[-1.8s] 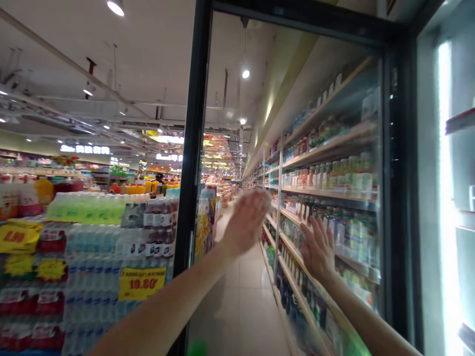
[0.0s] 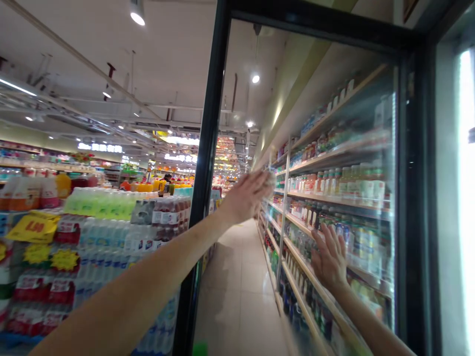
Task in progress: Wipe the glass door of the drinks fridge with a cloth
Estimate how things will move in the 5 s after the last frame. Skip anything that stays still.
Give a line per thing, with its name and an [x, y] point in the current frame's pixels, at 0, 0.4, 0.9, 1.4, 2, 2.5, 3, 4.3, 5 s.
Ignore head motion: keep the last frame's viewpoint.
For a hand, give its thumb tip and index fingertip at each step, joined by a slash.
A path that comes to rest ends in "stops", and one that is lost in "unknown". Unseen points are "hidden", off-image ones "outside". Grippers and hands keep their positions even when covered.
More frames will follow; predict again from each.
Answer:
white cleaning cloth: [264, 185] [264, 178] [273, 202] [274, 234] [273, 233] [250, 214] [277, 238] [267, 210] [269, 191]
left hand: [263, 209]/[277, 195] [266, 209]/[278, 194] [270, 222]/[284, 210] [260, 242]/[278, 235] [262, 256]/[277, 245] [246, 243]/[261, 228] [260, 234]/[278, 222] [260, 226]/[277, 214] [256, 216]/[253, 189]

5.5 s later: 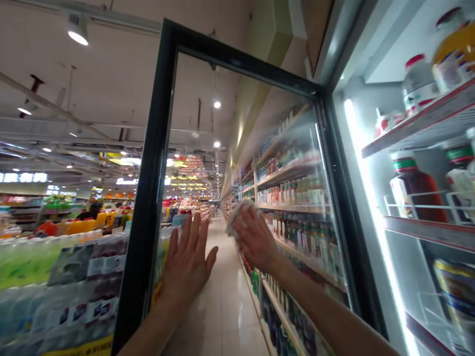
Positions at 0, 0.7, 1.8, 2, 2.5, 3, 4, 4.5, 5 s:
white cleaning cloth: [239, 217] [321, 183] [280, 214] [251, 245] [298, 236] [251, 275] [288, 258] [266, 278] [297, 252]
left hand: [214, 245]/[209, 219] [213, 241]/[208, 218] [217, 261]/[217, 240] [223, 273]/[220, 249] [223, 291]/[223, 267] [224, 297]/[224, 272] stops
right hand: [259, 225]/[255, 209] [306, 180]/[304, 171] [268, 236]/[261, 221] [268, 251]/[258, 235] [277, 261]/[274, 242] [265, 283]/[254, 268] [277, 282]/[268, 265] [278, 289]/[267, 274] [276, 275]/[272, 263]

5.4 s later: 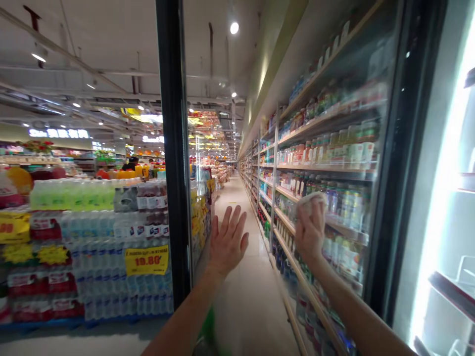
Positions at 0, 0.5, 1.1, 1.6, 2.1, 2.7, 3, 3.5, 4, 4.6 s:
white cleaning cloth: [312, 206] [303, 206] [292, 216] [303, 207] [318, 204] [301, 214] [296, 216] [296, 206] [326, 198] [330, 194]
right hand: [299, 226]/[294, 212] [289, 219]/[289, 213] [292, 225]/[285, 210] [294, 225]/[293, 208] [297, 222]/[296, 206] [293, 227]/[288, 213] [290, 224]/[285, 209] [293, 223]/[289, 207] [299, 219]/[297, 202] [304, 215]/[302, 199]

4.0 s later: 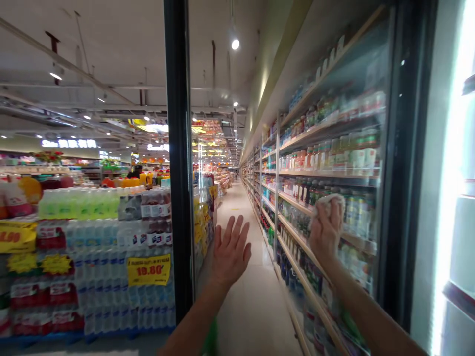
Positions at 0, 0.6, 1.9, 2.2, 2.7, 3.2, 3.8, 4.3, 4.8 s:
white cleaning cloth: [330, 207] [332, 202] [296, 205] [297, 206] [314, 203] [311, 205] [370, 188] [308, 205] [319, 215]
left hand: [249, 243]/[249, 224] [249, 243]/[249, 224] [247, 242]/[249, 224] [247, 243]/[249, 224] [247, 242]/[250, 224] [247, 241]/[250, 223] [260, 238]/[262, 221] [257, 238]/[260, 222] [255, 239]/[259, 222]
right hand: [302, 228]/[300, 211] [308, 225]/[305, 207] [294, 223]/[288, 208] [293, 228]/[286, 213] [299, 223]/[293, 206] [310, 216]/[304, 200] [341, 199]/[342, 181] [309, 219]/[304, 202] [300, 237]/[294, 219]

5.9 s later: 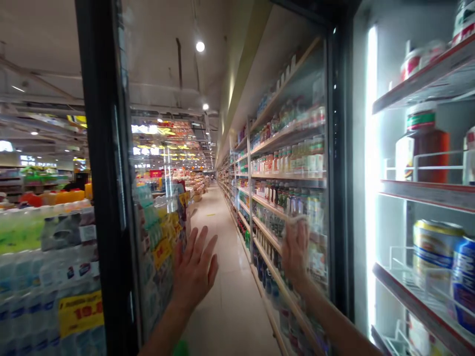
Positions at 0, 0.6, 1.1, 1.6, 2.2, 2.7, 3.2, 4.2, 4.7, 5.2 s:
white cleaning cloth: [296, 227] [311, 187] [217, 220] [177, 186] [221, 246] [218, 175] [253, 229] [228, 228] [182, 186] [171, 186]
left hand: [215, 255]/[218, 237] [215, 256]/[219, 237] [216, 254]/[210, 232] [185, 216]/[188, 194] [220, 253]/[227, 228] [233, 213]/[239, 194] [245, 229]/[257, 213] [221, 226]/[234, 209] [189, 210]/[202, 198] [193, 214]/[197, 195]
right hand: [289, 246]/[289, 229] [287, 199]/[286, 182] [225, 242]/[215, 219] [260, 214]/[257, 197] [259, 217]/[256, 201] [269, 218]/[269, 201] [275, 219]/[277, 200] [266, 222]/[262, 206] stops

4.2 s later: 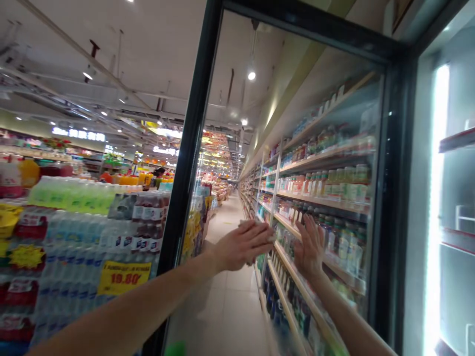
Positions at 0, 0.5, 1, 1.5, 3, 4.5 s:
white cleaning cloth: [260, 235] [229, 188] [221, 186] [253, 241] [256, 227] [265, 195]
left hand: [254, 232]/[268, 219] [231, 209]/[243, 202] [232, 214]/[239, 198] [246, 242]/[259, 231] [252, 243]/[265, 230] [268, 228]/[279, 215]

